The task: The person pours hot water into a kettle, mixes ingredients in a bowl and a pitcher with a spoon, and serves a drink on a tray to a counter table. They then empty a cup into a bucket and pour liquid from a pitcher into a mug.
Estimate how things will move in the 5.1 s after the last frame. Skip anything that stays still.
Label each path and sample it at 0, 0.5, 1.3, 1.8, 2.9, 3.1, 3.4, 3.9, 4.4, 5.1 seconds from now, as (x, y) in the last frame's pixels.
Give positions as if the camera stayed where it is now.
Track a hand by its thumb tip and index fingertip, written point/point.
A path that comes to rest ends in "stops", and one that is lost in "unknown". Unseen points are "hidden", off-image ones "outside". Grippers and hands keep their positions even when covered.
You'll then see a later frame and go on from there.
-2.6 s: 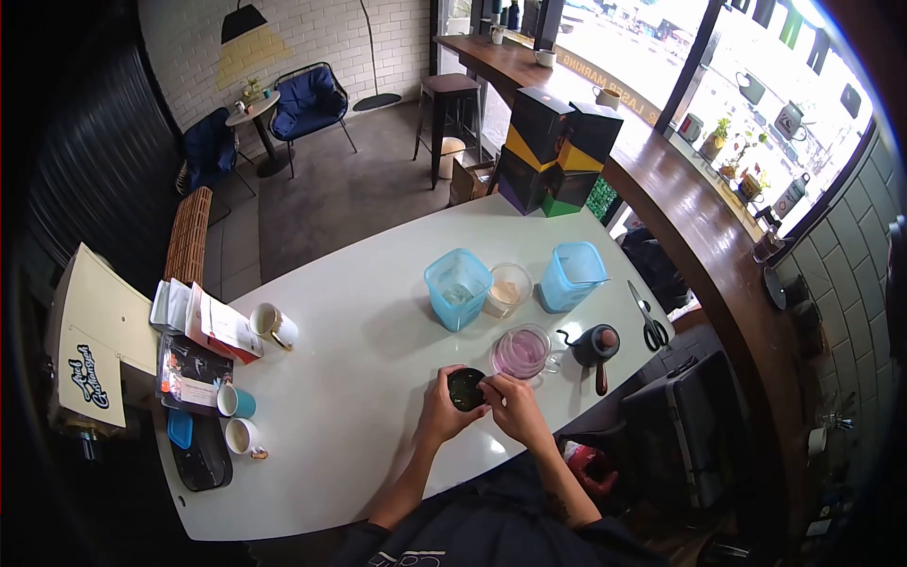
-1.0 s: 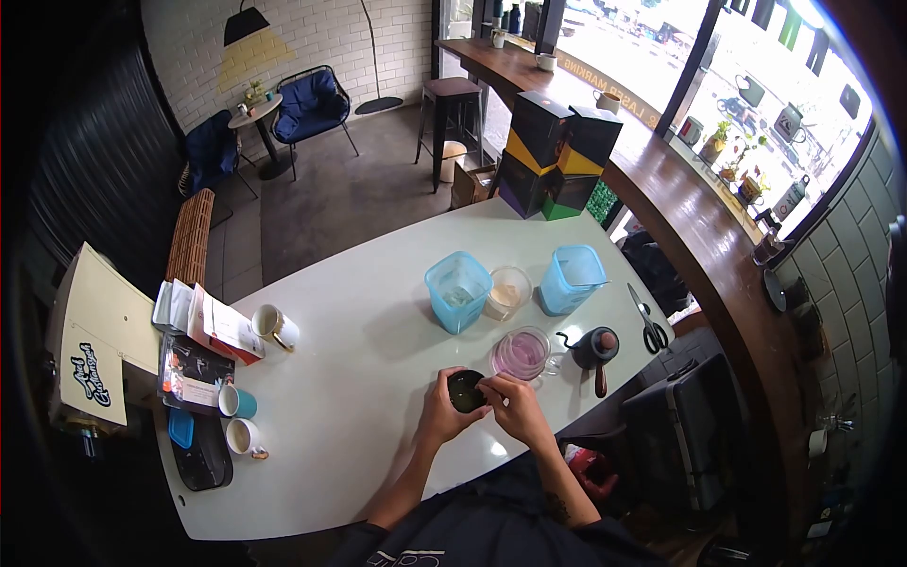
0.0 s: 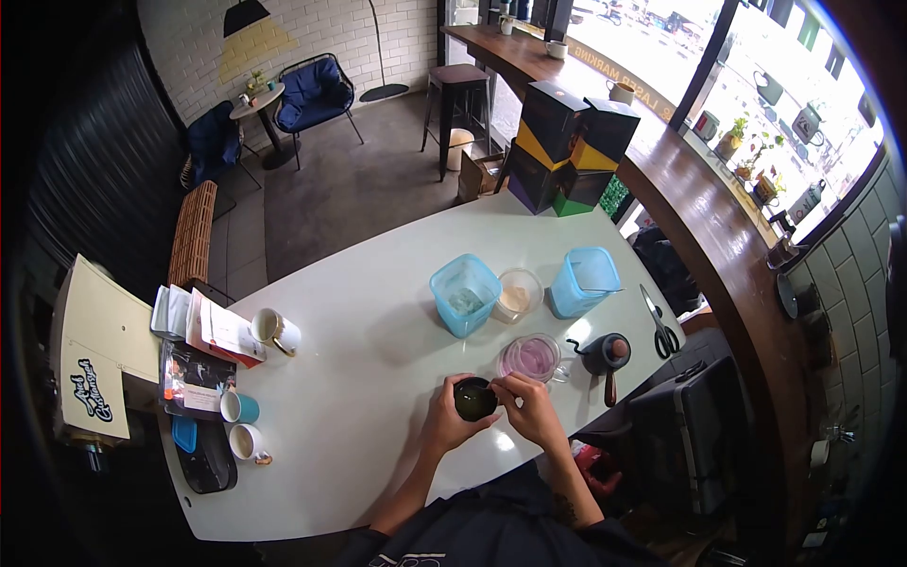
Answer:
metal spoon: (490, 387) (496, 388) (568, 368) (549, 369) (544, 369) (544, 369) (546, 372) (553, 369) stops
right hand: (496, 391)/(493, 384) (500, 393)/(497, 388) (600, 369)/(588, 370) (568, 375)/(565, 379) (561, 372)/(555, 371) (563, 373)/(556, 371) (565, 381)/(558, 379) (559, 399)/(554, 396) (538, 432)/(532, 431) (430, 566)/(435, 566)

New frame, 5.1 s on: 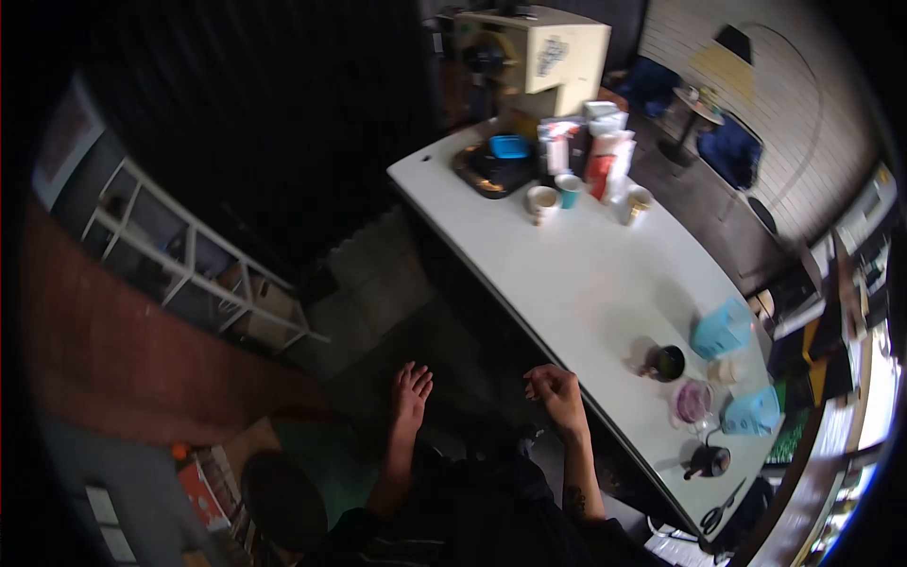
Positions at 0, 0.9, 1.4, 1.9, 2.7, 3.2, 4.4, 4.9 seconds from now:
black mug with wooden handle: (665, 364) (665, 364) (665, 364) (665, 364) (665, 364) (664, 351) (422, 285) (346, 237)
round dark brown serving tray: (282, 500) (271, 500) (262, 429) (441, 319) (582, 350) (592, 332) (413, 272) (309, 177)
left hand: (406, 367)/(412, 363) (315, 491)/(324, 482) (305, 436)/(305, 427) (429, 393)/(423, 374) (492, 406)/(500, 392) (489, 354)/(505, 354) (362, 338)/(376, 339) (295, 268)/(313, 269)
right hand: (533, 372)/(527, 379) (377, 416)/(374, 421) (450, 381)/(443, 386) (589, 383)/(581, 383) (653, 364)/(640, 360) (656, 362)/(641, 362) (433, 311)/(429, 314) (402, 197)/(416, 195)

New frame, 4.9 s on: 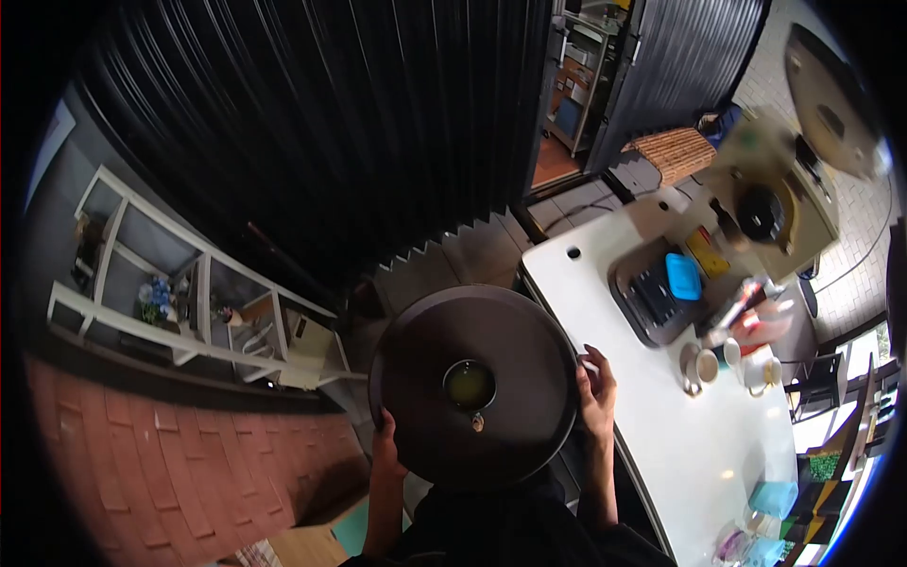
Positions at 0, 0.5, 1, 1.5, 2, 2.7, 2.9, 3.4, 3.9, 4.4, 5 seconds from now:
black mug with wooden handle: (469, 387) (469, 243) (494, 181) (539, 144) (612, 129) (689, 151) (710, 168) (771, 227) (807, 293) (832, 354) (845, 421)
round dark brown serving tray: (473, 387) (470, 237) (495, 177) (539, 139) (614, 126) (691, 148) (711, 165) (771, 222) (809, 289) (835, 350) (847, 416)
left hand: (382, 410)/(402, 399) (392, 234)/(402, 245) (452, 147)/(447, 161) (521, 103)/(519, 121) (596, 94)/(596, 108) (692, 122)/(686, 134) (716, 143)/(708, 155) (781, 196)/(770, 205) (814, 263)/(813, 273) (841, 319)/(840, 329) (852, 383)/(850, 389)
right hand: (578, 368)/(584, 350) (540, 224)/(545, 234) (552, 199)/(547, 210) (573, 172)/(567, 177) (645, 156)/(642, 157) (701, 175)/(698, 176) (719, 188)/(717, 190) (773, 254)/(770, 257) (808, 318)/(805, 320) (827, 379)/(823, 378) (841, 450)/(838, 448)

